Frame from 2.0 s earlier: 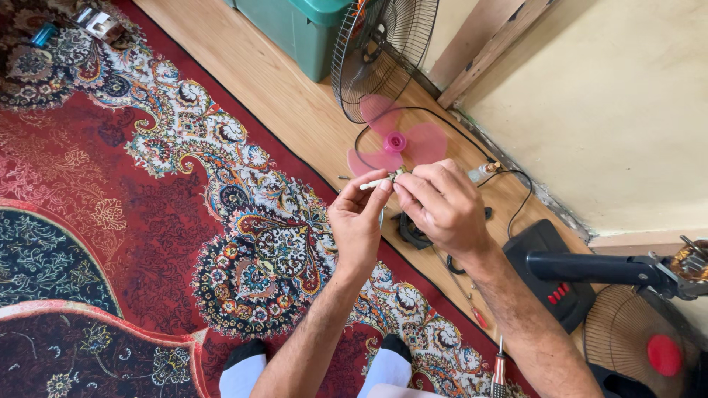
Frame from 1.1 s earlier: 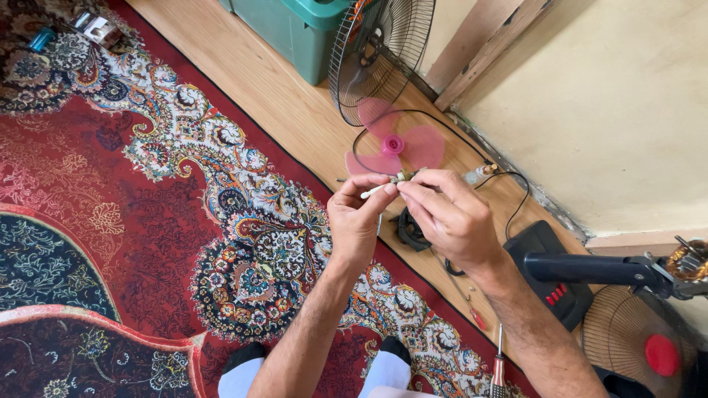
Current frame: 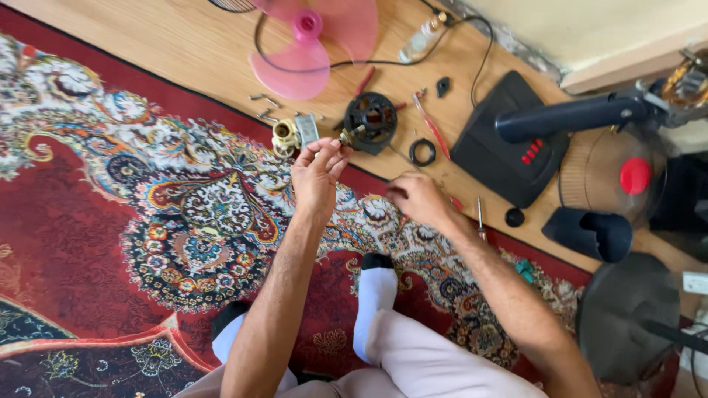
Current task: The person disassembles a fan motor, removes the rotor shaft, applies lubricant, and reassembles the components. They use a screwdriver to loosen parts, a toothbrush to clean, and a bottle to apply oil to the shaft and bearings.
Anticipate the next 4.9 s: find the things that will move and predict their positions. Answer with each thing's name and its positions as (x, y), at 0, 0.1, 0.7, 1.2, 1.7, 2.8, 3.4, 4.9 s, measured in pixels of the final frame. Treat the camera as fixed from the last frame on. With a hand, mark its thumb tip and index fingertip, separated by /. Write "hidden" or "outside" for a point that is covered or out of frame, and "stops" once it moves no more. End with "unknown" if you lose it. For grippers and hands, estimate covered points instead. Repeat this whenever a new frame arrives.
white plastic shaft with small gear: (345, 137) (354, 137) (358, 151) (368, 140) (389, 133) (401, 134) (398, 128) (401, 136)
left hand: (332, 144)/(327, 142) (341, 145)/(337, 143) (350, 154)/(345, 153) (355, 146)/(351, 142) (378, 144)/(374, 136) (388, 152)/(383, 141) (380, 144)/(377, 137) (385, 148)/(385, 142)
right hand: (391, 195)/(388, 188) (381, 203)/(376, 197) (362, 205)/(368, 205) (373, 183)/(375, 179) (395, 140)/(400, 133) (415, 160)/(404, 140) (419, 155)/(396, 137) (404, 146)/(396, 122)

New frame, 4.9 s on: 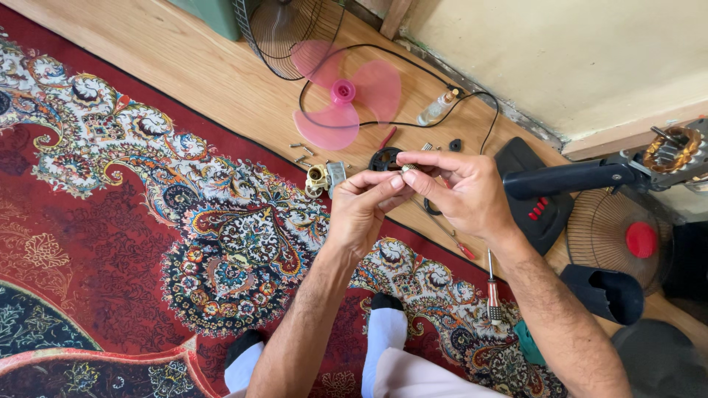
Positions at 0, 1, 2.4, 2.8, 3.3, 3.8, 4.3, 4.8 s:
white plastic shaft with small gear: (407, 170) (402, 170) (401, 173) (405, 175) (421, 172) (423, 167) (415, 168) (398, 164)
left hand: (393, 181)/(394, 176) (388, 183)/(381, 180) (390, 184)/(375, 178) (395, 182)/(375, 174) (425, 197)/(414, 154) (424, 200)/(414, 156) (419, 197)/(408, 160) (369, 158)/(394, 159)
right hand: (410, 177)/(403, 158) (404, 182)/(403, 170) (405, 185)/(404, 167) (409, 186)/(407, 169) (445, 164)/(424, 159) (452, 160)/(427, 152) (444, 159)/(418, 146) (435, 171)/(420, 169)

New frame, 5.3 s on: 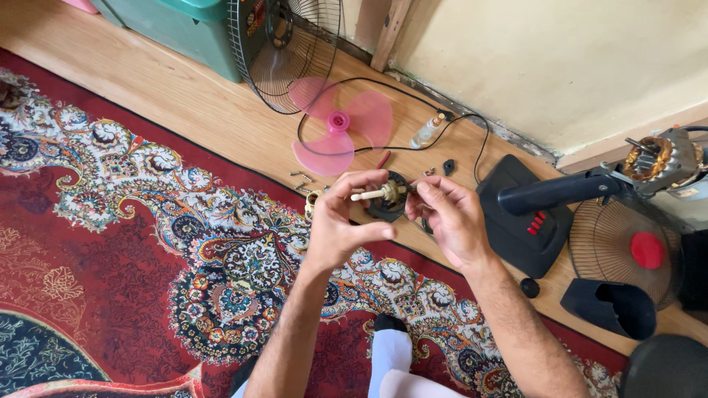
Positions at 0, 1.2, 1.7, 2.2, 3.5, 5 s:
white plastic shaft with small gear: (386, 192) (386, 202) (385, 200) (401, 212) (406, 210) (338, 193)
left hand: (396, 231)/(382, 177) (396, 220)/(391, 189) (398, 219)/(389, 187) (411, 226)/(398, 195) (411, 221)/(399, 193) (349, 205)/(340, 180)
right hand: (427, 188)/(412, 189) (426, 197)/(417, 209) (425, 202)/(417, 200) (428, 206)/(409, 208) (420, 190)/(396, 203) (435, 179)/(420, 179)

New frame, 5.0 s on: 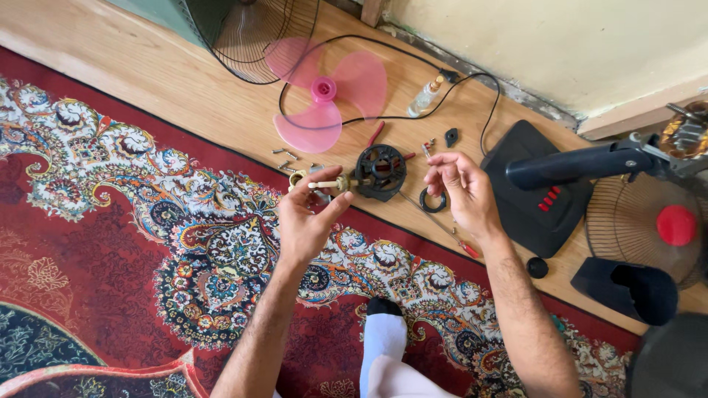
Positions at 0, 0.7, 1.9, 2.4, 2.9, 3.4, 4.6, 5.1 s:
white plastic shaft with small gear: (337, 184) (311, 175) (280, 182) stops
left hand: (349, 197)/(340, 169) (320, 187)/(308, 163) (278, 192)/(273, 169) (278, 198)/(278, 171) (279, 195)/(277, 163) (279, 193)/(285, 162) (288, 185)/(283, 183) (288, 191)/(284, 174)
right hand: (447, 166)/(430, 164) (374, 206)/(387, 165) (309, 219)/(306, 165) stops

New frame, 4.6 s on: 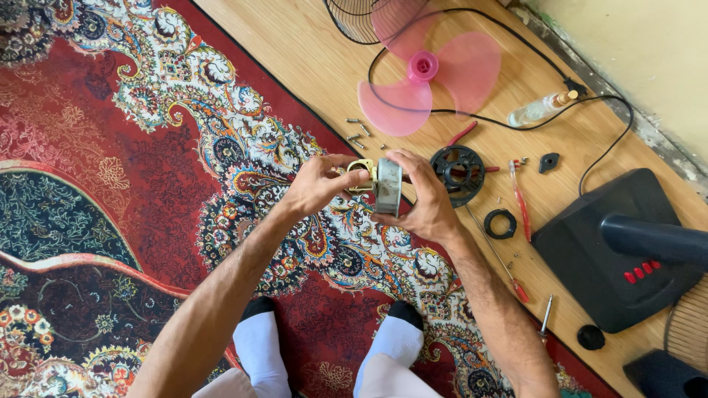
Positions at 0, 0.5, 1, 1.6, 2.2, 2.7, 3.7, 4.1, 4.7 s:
white plastic shaft with small gear: (356, 171) (361, 172) (367, 171) (378, 194) (389, 196) (388, 192) (384, 159) (378, 159) (296, 142)
metal motor end cover with cream gearbox: (378, 184) (381, 182) (388, 179) (400, 184) (409, 208) (407, 209) (408, 173) (412, 160) (324, 138)
left hand: (365, 175)/(361, 166) (363, 183)/(364, 159) (370, 188)/(366, 147) (383, 226)/(373, 142) (390, 255)/(388, 170) (389, 255)/(387, 168) (385, 227)/(377, 147) (404, 191)/(401, 139) (328, 148)/(308, 121)
right hand: (371, 219)/(391, 152) (373, 215)/(392, 158) (380, 211)/(400, 161) (400, 202)/(414, 191) (417, 219)/(422, 237) (418, 217)/(425, 234) (390, 214)/(432, 151) (412, 195)/(424, 131) (392, 212)/(392, 168)

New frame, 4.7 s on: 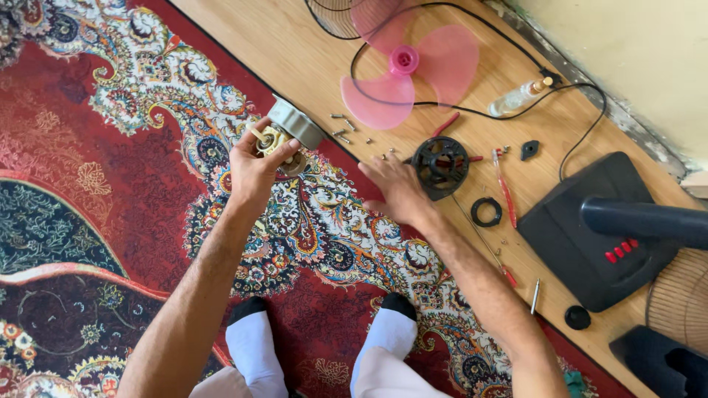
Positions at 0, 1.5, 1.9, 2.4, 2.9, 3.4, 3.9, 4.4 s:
white plastic shaft with small gear: (263, 139) (491, 216) (534, 235) (544, 245) (583, 196) (528, 102) (484, 84) (509, 69)
metal motor end cover with cream gearbox: (288, 132) (499, 233) (535, 252) (546, 265) (578, 221) (517, 121) (479, 101) (493, 91)
small clear oil bottle with gold top: (517, 98) (517, 98) (517, 98) (517, 98) (517, 98) (514, 100) (510, 102) (587, 124)
left hand: (295, 144)/(275, 118) (441, 269)/(450, 225) (428, 253)/(431, 245) (485, 279)/(490, 227) (579, 240)/(551, 175) (509, 157)/(513, 74) (469, 130)/(465, 70) (489, 109)/(480, 56)
right hand: (365, 206)/(363, 162) (484, 262)/(526, 216) (514, 277)/(568, 243) (520, 285)/(580, 256) (546, 245)/(632, 225) (542, 155)/(583, 112) (499, 103)/(519, 73) (642, 100)/(622, 80)

